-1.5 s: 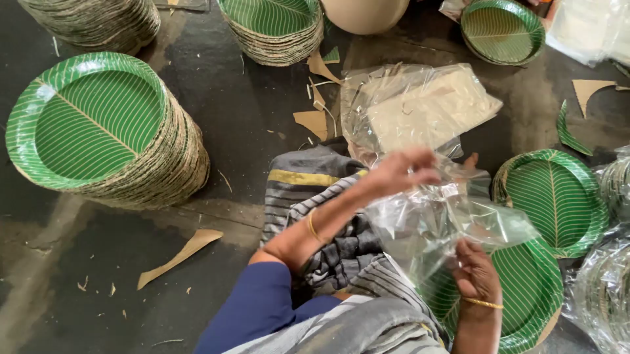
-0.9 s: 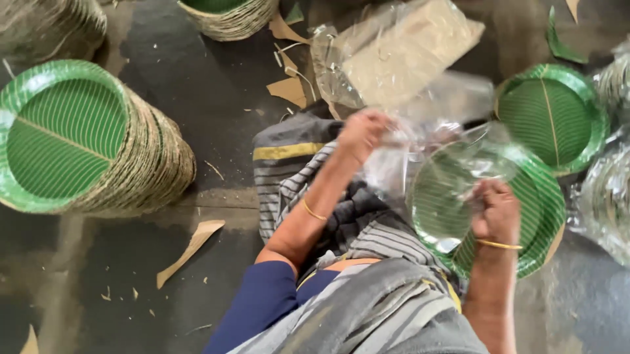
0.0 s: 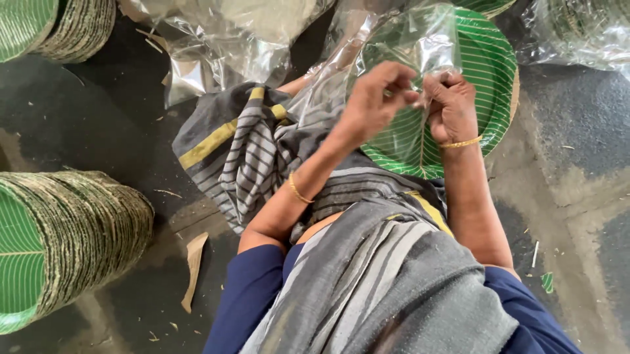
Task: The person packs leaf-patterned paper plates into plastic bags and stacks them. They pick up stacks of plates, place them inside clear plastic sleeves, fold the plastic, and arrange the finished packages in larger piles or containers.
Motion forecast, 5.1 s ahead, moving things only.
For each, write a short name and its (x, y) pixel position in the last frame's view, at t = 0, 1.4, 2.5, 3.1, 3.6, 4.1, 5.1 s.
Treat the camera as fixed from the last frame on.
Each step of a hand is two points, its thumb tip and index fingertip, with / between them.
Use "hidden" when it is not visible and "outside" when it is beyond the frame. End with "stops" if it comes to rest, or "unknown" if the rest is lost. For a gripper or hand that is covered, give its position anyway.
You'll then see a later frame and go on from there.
clear plastic bag: (404, 59) (384, 77) (376, 26) outside (377, 18) (405, 29) (508, 86)
stack of green leaf-patterned plates: (433, 90) (433, 90) (433, 90) (433, 90) (433, 90) (433, 90) (484, 82)
left hand: (408, 92)/(410, 79) (315, 52)/(319, 54) (274, 49)/(269, 42) (308, 4)/outside (347, 57)/(350, 48) (364, 67)/(351, 67) (378, 59)/(372, 63)
right hand: (428, 82)/(436, 81) (438, 81)/(443, 95) (473, 15)/(469, 4) (486, 18)/(491, 21) unknown

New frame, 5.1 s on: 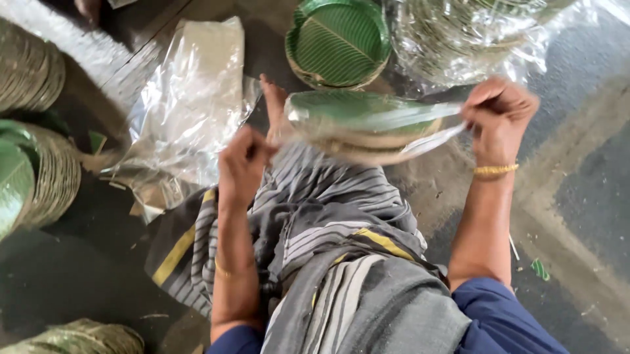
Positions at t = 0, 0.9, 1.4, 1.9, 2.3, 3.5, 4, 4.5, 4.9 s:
clear plastic bag: (372, 128) (469, 48) hidden hidden hidden hidden hidden hidden hidden
stack of green leaf-patterned plates: (364, 126) (464, 43) hidden hidden hidden hidden hidden hidden hidden
stack of green leaf-patterned plates: outside outside outside outside outside (283, 142) (368, 129) (436, 164) (423, 164)
green leaf-patterned plate: hidden hidden hidden hidden hidden (414, 71) (339, 63) (358, 61) (360, 64)
left hand: (270, 146)/(265, 152) (288, 197)/(281, 200) (234, 206)/(230, 203) outside outside (231, 197)/(234, 193) (285, 117)/(286, 99) (355, 80)/(357, 78) (347, 70)/(348, 71)
right hand: (465, 107)/(473, 103) (543, 22)/(531, 23) (301, 214)/(293, 203) (298, 201)/(293, 193) (290, 194)/(285, 186) (469, 96)/(462, 100) (409, 182)/(403, 158) (475, 206)/(473, 179) (467, 199)/(461, 172)

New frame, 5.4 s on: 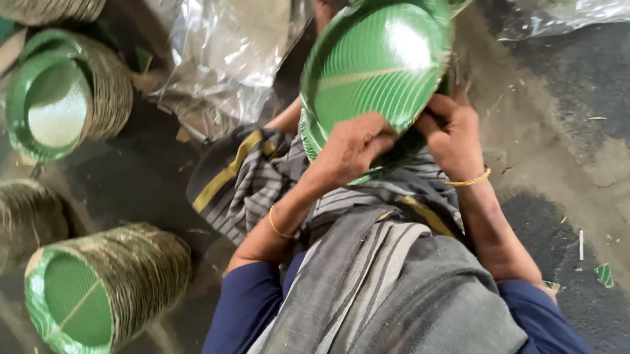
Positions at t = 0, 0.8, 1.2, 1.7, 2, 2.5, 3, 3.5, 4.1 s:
stack of green leaf-patterned plates: (394, 123) (290, 114) (302, 107) (397, 87) (392, 78) (372, 73) (374, 77) (381, 82) (370, 78)
green leaf-patterned plate: (376, 74) (232, 118) (238, 113) (323, 38) hidden hidden hidden hidden hidden
left hand: (378, 129)/(380, 122) (295, 142)/(299, 122) (293, 137)/(296, 121) (319, 53)/(325, 36) (426, 121)/(416, 66) (418, 119)/(403, 66) (410, 132)/(403, 75) (411, 148)/(420, 92) (419, 129)/(414, 77)
right hand: (425, 120)/(419, 99) (302, 151)/(301, 130) (322, 141)/(326, 122) (450, 125)/(485, 67) (453, 103)/(482, 68) (434, 98)/(445, 87) (443, 71)/(448, 71) (446, 56)/(450, 67) (437, 55)/(455, 67)

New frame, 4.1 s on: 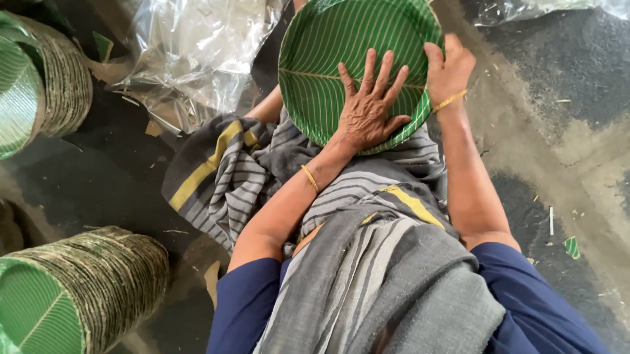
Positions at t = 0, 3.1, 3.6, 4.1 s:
stack of green leaf-patterned plates: (359, 71) hidden (288, 97) (283, 86)
small bunch of green leaf-patterned plates: hidden (101, 327) outside (14, 344)

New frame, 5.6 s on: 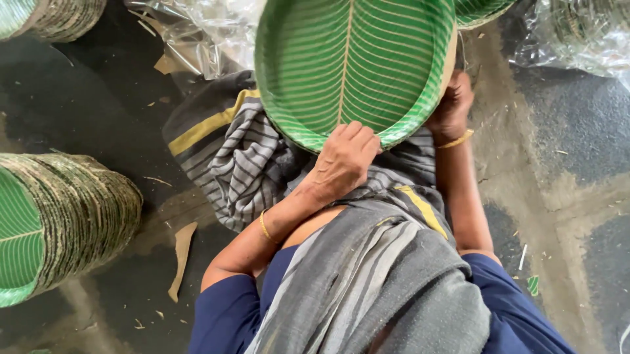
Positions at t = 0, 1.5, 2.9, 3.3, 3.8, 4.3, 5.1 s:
stack of green leaf-patterned plates: (369, 69) (327, 86) (322, 93) (319, 91) (316, 79) (298, 63) (443, 95)
small bunch of green leaf-patterned plates: (354, 64) (222, 102) hidden hidden hidden hidden hidden
left hand: (376, 153)/(375, 145) (201, 131)/(199, 115) (323, 130)/(315, 107) (296, 129)/(292, 107) (348, 150)/(312, 90) (315, 121)/(276, 60) (381, 86)/(379, 85)
right hand: (449, 75)/(441, 73) (337, 120)/(339, 77) (317, 156)/(332, 96) (333, 140)/(336, 98) (325, 127)/(346, 86) (481, 119)/(500, 64) (476, 133)/(504, 98)

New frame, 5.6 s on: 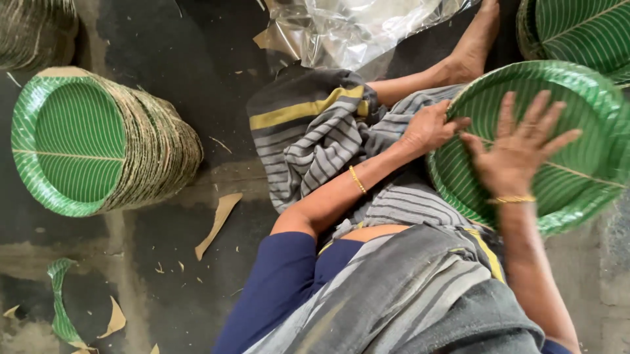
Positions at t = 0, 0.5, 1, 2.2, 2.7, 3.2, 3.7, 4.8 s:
clear plastic bag: (354, 25) (370, 5) (375, 8) (540, 153) (534, 147) (524, 137) (534, 138) (534, 129)
left hand: (466, 116)/(459, 106) (367, 21)/(363, 2) outside (450, 55)/(450, 38) (431, 97)/(438, 59) (426, 69)/(439, 79) (455, 105)/(442, 103) (453, 107)/(446, 110)
right hand: (471, 135)/(526, 91) (456, 122)/(506, 87) (457, 119)/(509, 86) outside (604, 195)/(621, 179) (604, 189)/(615, 177) (557, 163)/(607, 143) (460, 122)/(466, 125)

